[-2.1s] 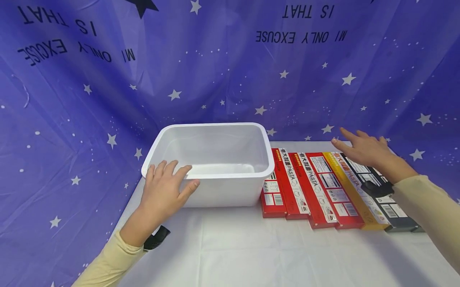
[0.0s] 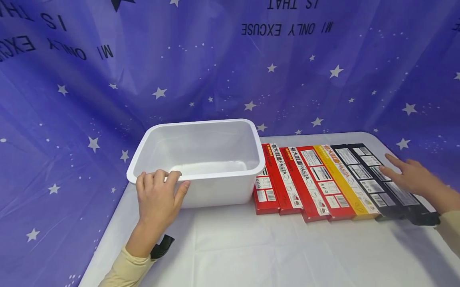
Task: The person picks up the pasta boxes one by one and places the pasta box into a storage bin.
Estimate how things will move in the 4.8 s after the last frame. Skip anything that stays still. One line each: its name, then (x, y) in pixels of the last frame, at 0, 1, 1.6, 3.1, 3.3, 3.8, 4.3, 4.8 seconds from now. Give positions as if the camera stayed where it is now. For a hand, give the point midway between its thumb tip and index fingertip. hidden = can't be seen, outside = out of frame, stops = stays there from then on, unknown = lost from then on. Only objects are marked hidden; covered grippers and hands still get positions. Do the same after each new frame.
black pasta box: (386, 176) (386, 176) (384, 173) (386, 172) (387, 171) (387, 161) (370, 147) (350, 138)
right hand: (386, 160) (391, 182) (392, 184) (395, 180) (396, 179) (401, 170) (388, 155) (368, 147)

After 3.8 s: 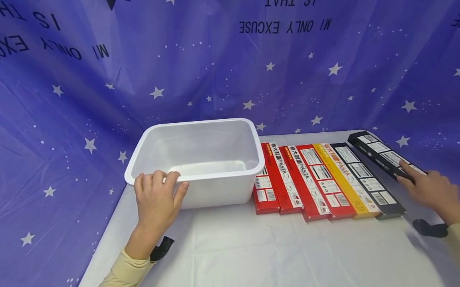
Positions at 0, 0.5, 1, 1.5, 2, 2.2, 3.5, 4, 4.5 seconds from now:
black pasta box: (387, 159) (370, 145) (350, 136) (335, 129) (320, 119) (315, 116) (244, 120) (213, 132) (200, 143)
right hand: (401, 168) (388, 153) (368, 145) (355, 137) (341, 125) (336, 122) (262, 121) (233, 131) (214, 140)

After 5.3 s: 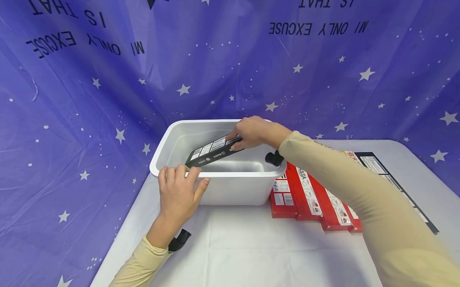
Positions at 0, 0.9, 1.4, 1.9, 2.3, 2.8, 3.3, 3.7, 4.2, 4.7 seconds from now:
black pasta box: (221, 148) (220, 152) (220, 153) (221, 154) (222, 154) (227, 167) stops
right hand: (227, 145) (222, 151) (225, 153) (228, 153) (230, 152) (231, 146) (232, 143) (249, 131) (303, 124) (359, 138)

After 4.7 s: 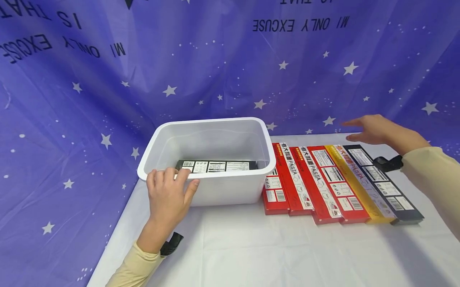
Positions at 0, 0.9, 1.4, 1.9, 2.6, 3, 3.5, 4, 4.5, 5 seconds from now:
right hand: (345, 132) (387, 172) (380, 185) (380, 185) (382, 183) (381, 185) (383, 186) (382, 183) stops

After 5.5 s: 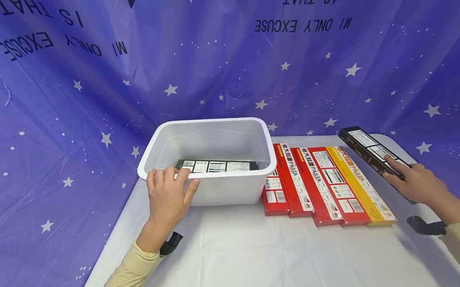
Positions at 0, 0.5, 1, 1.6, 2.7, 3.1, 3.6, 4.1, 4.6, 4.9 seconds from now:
black pasta box: (377, 158) (360, 139) (334, 121) (305, 113) (245, 119) (230, 127) (215, 136) (212, 144) (209, 150) (209, 151)
right hand: (388, 166) (374, 145) (347, 126) (316, 118) (258, 124) (240, 130) (224, 139) (216, 147) (211, 151) (212, 153)

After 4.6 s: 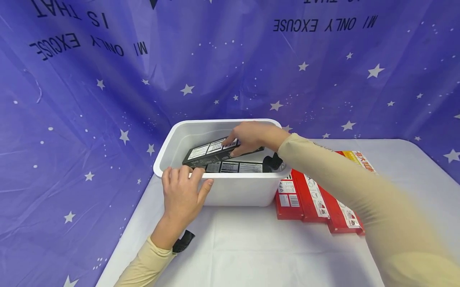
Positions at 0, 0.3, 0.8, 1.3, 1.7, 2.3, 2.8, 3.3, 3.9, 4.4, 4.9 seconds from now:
black pasta box: (224, 150) (224, 151) (225, 153) (225, 153) (226, 152) (230, 161) stops
right hand: (225, 151) (226, 153) (228, 154) (230, 155) (232, 154) (235, 147) (234, 147) (242, 137) (280, 137) (322, 146) (365, 163)

